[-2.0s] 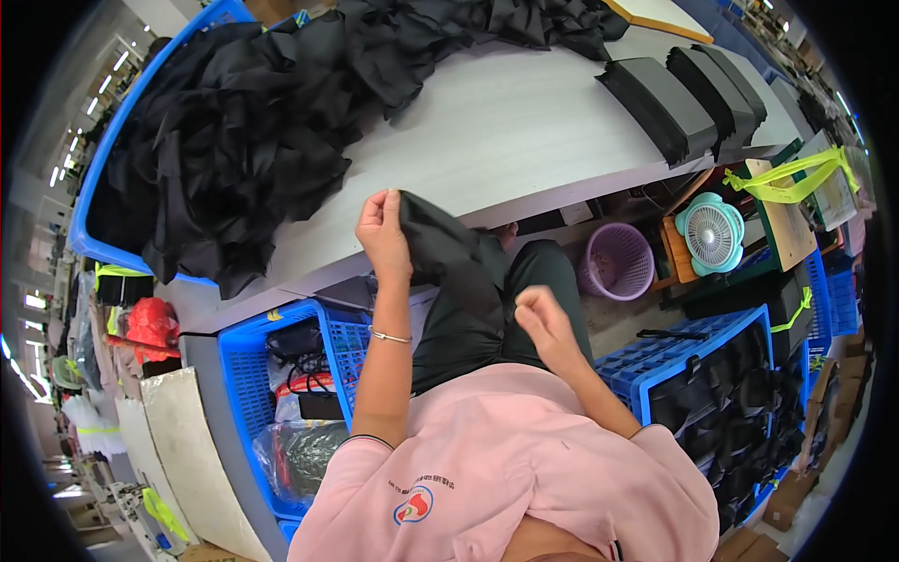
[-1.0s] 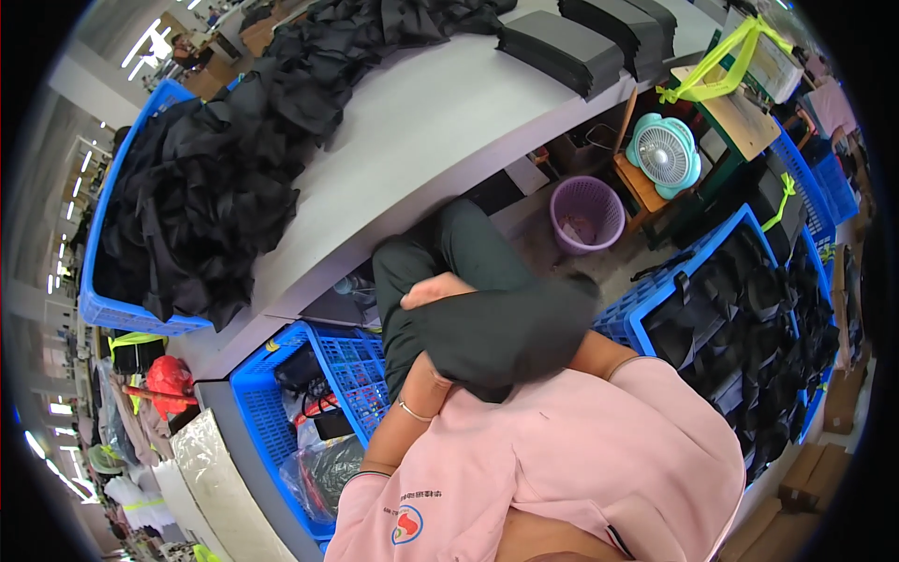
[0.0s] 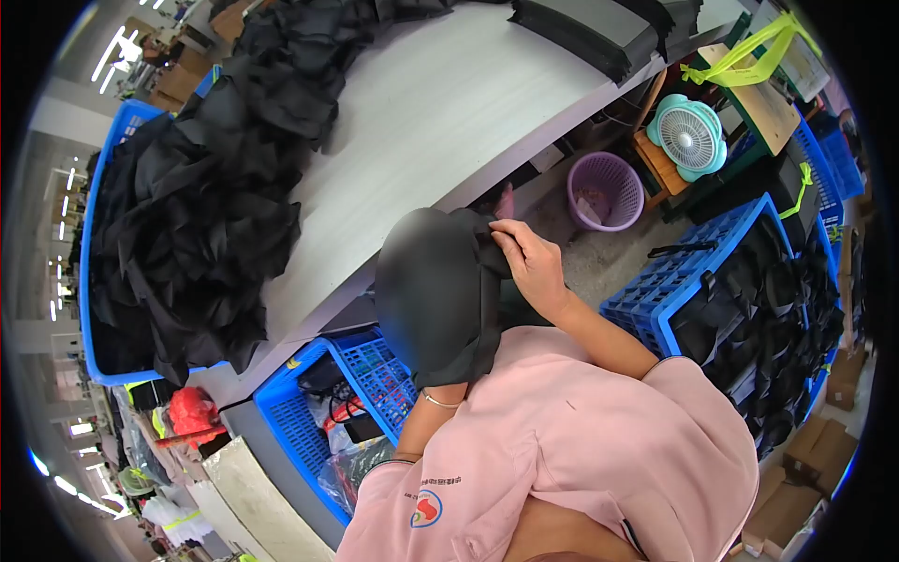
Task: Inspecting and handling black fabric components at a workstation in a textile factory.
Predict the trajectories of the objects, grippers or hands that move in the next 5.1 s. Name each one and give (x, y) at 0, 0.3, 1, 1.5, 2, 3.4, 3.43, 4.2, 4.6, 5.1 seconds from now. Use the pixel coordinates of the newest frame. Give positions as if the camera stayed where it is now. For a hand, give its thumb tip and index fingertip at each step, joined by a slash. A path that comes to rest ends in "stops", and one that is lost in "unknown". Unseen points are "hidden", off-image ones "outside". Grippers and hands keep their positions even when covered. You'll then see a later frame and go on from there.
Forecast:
black fabric sleeve with strap loop: (438, 295) (437, 284) (416, 222) (413, 223) (413, 226) (407, 155) (404, 153) (396, 147) (392, 142) (394, 139)
left hand: (446, 282)/(455, 252) (436, 273)/(448, 246) (403, 226)/(421, 197) (396, 247)/(424, 214) (401, 244)/(429, 227) (396, 203)/(398, 183) (398, 201)/(399, 181) (387, 197)/(374, 182) (371, 193)/(357, 176) (386, 187)/(365, 176)
right hand: (496, 240)/(498, 224) (478, 245)/(482, 239) (465, 164)/(469, 134) (461, 185)/(443, 153) (464, 181)/(456, 177) (457, 159)/(417, 163) (461, 156)/(415, 161) (440, 163)/(447, 150) (467, 148)/(459, 112) (584, 43)/(600, 12)

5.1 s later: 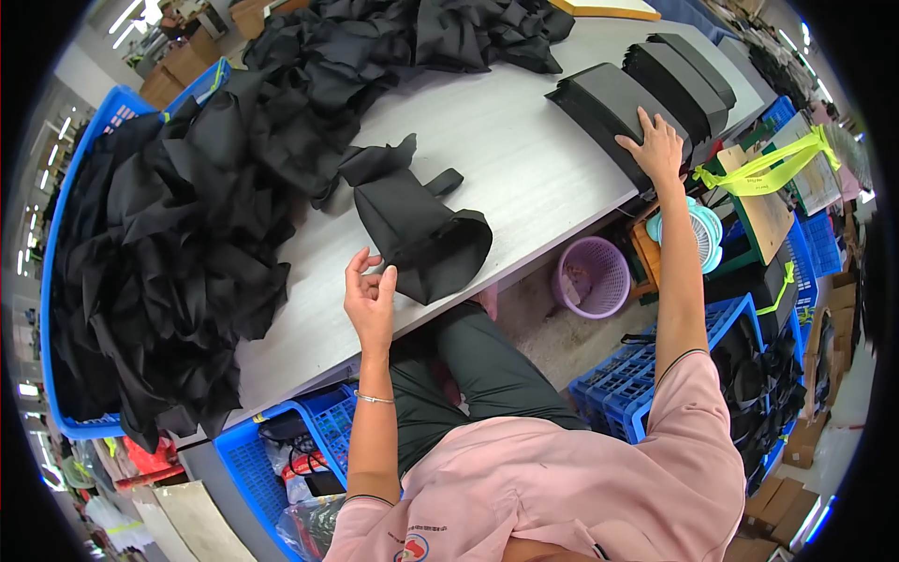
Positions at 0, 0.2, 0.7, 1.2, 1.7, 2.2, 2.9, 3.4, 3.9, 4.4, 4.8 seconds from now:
black fabric sleeve with strap loop: (412, 222) (412, 222) (412, 222) (412, 222) (412, 222) (412, 222) (395, 233) (469, 267) (472, 267) (457, 280) (452, 281)
dark gray rectangular insert panel: hidden hidden (597, 136) (521, 273) (509, 335) (497, 320) hidden hidden hidden hidden hidden
stack of dark gray panels: (621, 118) (606, 133) (583, 157) stops
left hand: (390, 268)/(367, 248) (389, 268)/(367, 250) (379, 264)/(363, 249) (503, 325)/(528, 313) (516, 330)/(530, 324) (448, 310)/(436, 291) (436, 317)/(462, 286) (470, 380)/(458, 341) (460, 363)/(459, 335) (461, 360)/(465, 329) (471, 356)/(464, 327)
right hand: (617, 138)/(640, 107) (594, 148)/(618, 122) (591, 153)/(596, 149) (525, 339)/(524, 324) (543, 366)/(548, 360) (528, 351)/(522, 324) (482, 321)/(465, 299) (495, 292)/(480, 273) (507, 275)/(493, 267) (499, 294)/(482, 289) (493, 299)/(473, 295)

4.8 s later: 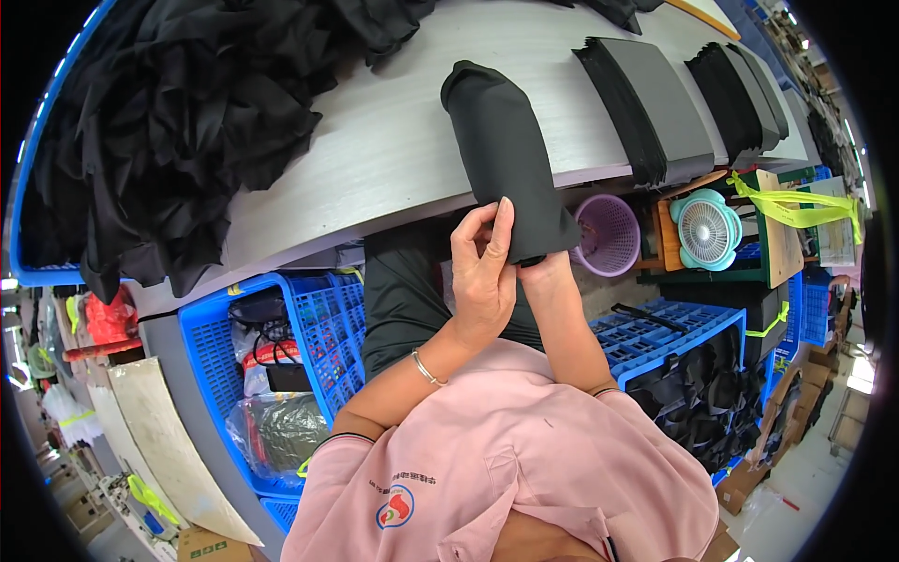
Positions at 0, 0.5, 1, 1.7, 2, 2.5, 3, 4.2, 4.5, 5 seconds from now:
black fabric sleeve with strap loop: (507, 162) (524, 140) (516, 143) (487, 138) (498, 138) (519, 153) (490, 212) (478, 242) (471, 258) (471, 259)
left hand: (503, 248)/(517, 204) (467, 241)/(460, 195) (472, 234)/(484, 218) (503, 232)/(508, 235) (501, 231)/(507, 230) (517, 257)/(524, 246) (449, 224)/(464, 211) (451, 238)/(458, 231) (441, 242)/(453, 233) (464, 254)/(459, 240)
right hand: (541, 196)/(519, 187) (531, 186)/(518, 167) (487, 201)/(487, 187) (478, 208)/(486, 198) (485, 203)/(496, 203) (487, 225)/(494, 204) (467, 263)/(467, 231) (560, 169)/(556, 164) (512, 243)/(501, 240) (504, 257)/(503, 241)

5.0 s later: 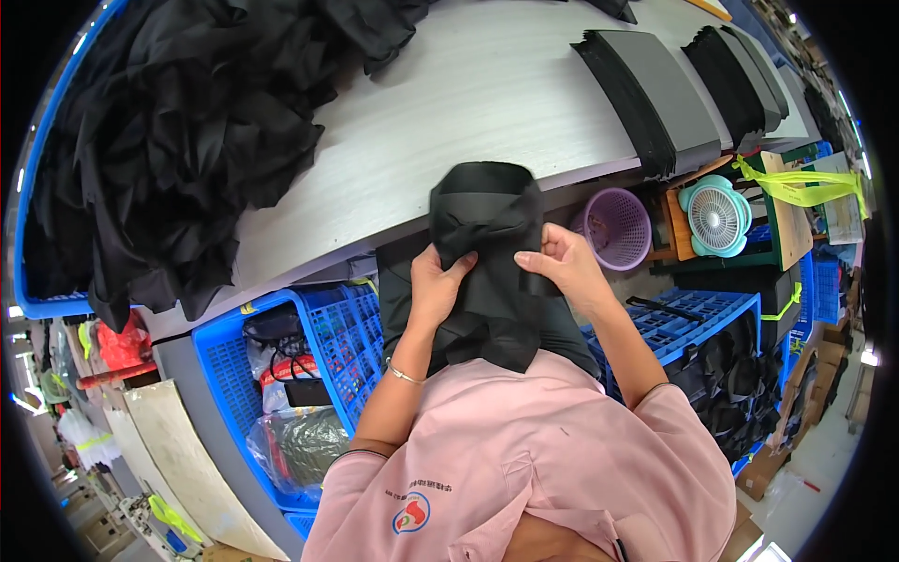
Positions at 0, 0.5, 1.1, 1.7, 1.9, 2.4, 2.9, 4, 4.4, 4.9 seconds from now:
black fabric sleeve with strap loop: (486, 264) (499, 265) (498, 268) (495, 273) (493, 282) (522, 307) (509, 282) (508, 274) (501, 275) (498, 275)
left hand: (478, 259)/(472, 245) (488, 274)/(484, 257) (481, 267)/(478, 254) (462, 263)/(466, 250) (456, 266)/(461, 255) (474, 278)/(478, 273) (477, 272)/(478, 268) (440, 337)/(440, 344) (446, 339)/(445, 344) (445, 343)/(445, 351)
right hand: (519, 260)/(517, 244) (530, 252)/(543, 255) (543, 289)/(533, 278) (573, 256)/(579, 223) (572, 273)/(565, 232) (568, 227)/(576, 215) (538, 223)/(546, 206) (565, 216)/(574, 216) (557, 227)/(570, 224) (553, 215)/(561, 222)

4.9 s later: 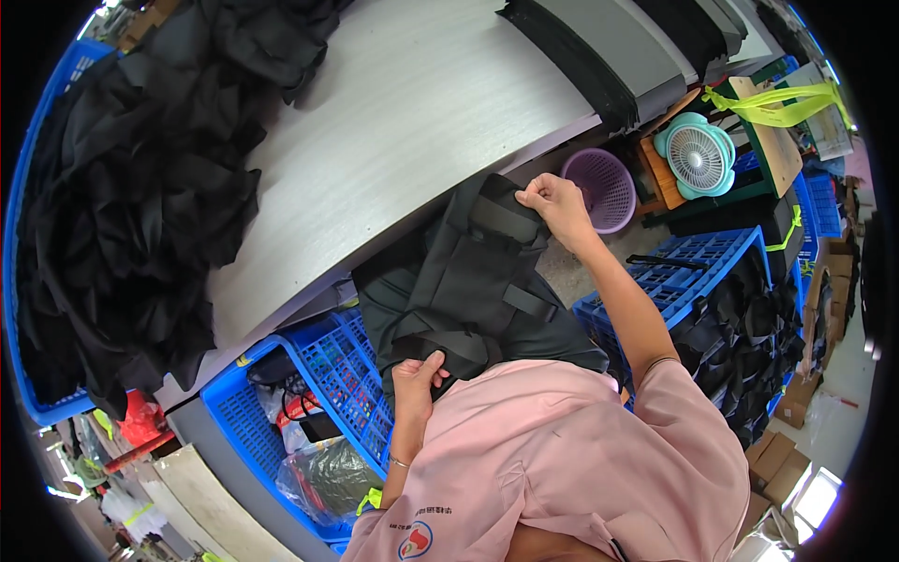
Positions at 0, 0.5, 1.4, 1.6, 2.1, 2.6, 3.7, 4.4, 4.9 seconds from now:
black fabric sleeve with strap loop: (471, 278) (465, 290) (699, 390) (693, 396) hidden hidden hidden hidden hidden
black fabric sleeve with strap loop: hidden hidden hidden hidden hidden hidden (444, 204) (519, 268) (533, 241)
left hand: (439, 354)/(440, 362) (401, 344)/(395, 330) (429, 312)/(428, 301) (433, 316)/(432, 304) (430, 294)/(433, 284) (311, 120)/(301, 107) (522, 261)/(541, 243) (596, 363)/(616, 344) (510, 304)/(513, 297)
right hand: (520, 197)/(531, 202) (515, 261)/(508, 242) (678, 391)/(674, 392) (654, 387)/(649, 386) (703, 497)/(706, 488) (738, 470)/(736, 456) (485, 255)/(488, 247) (452, 221)/(454, 212) (478, 199)/(481, 189)

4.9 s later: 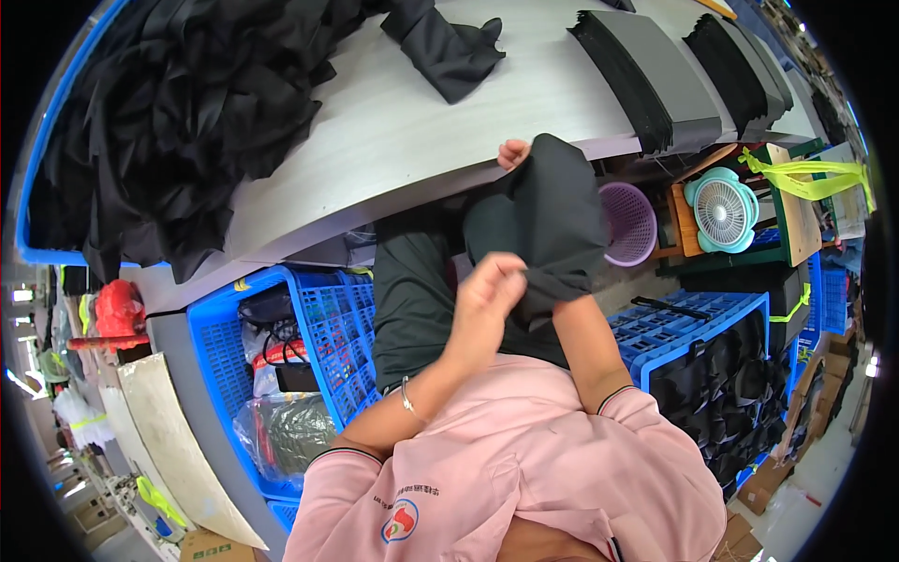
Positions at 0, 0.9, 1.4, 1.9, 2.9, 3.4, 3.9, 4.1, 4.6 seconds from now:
black fabric sleeve with strap loop: (556, 225) (473, 232) (474, 250) (531, 308) (427, 298) (464, 262) (417, 262) (389, 227) (447, 116)
left hand: (522, 279)/(526, 273) (432, 173)/(433, 174) (458, 217)/(453, 214) (483, 270)/(506, 275) (449, 219)/(435, 173) (476, 269)/(471, 223) (440, 257)/(431, 214) (373, 224)/(375, 195) (417, 211)/(416, 197)
right hand: (515, 177)/(519, 168) (525, 256)/(551, 216) (499, 231)/(487, 219) (480, 222)/(479, 231) (469, 262)/(475, 250) (525, 159)/(514, 160) (473, 238)/(473, 213) (492, 220)/(494, 216) (511, 52)/(510, 48)

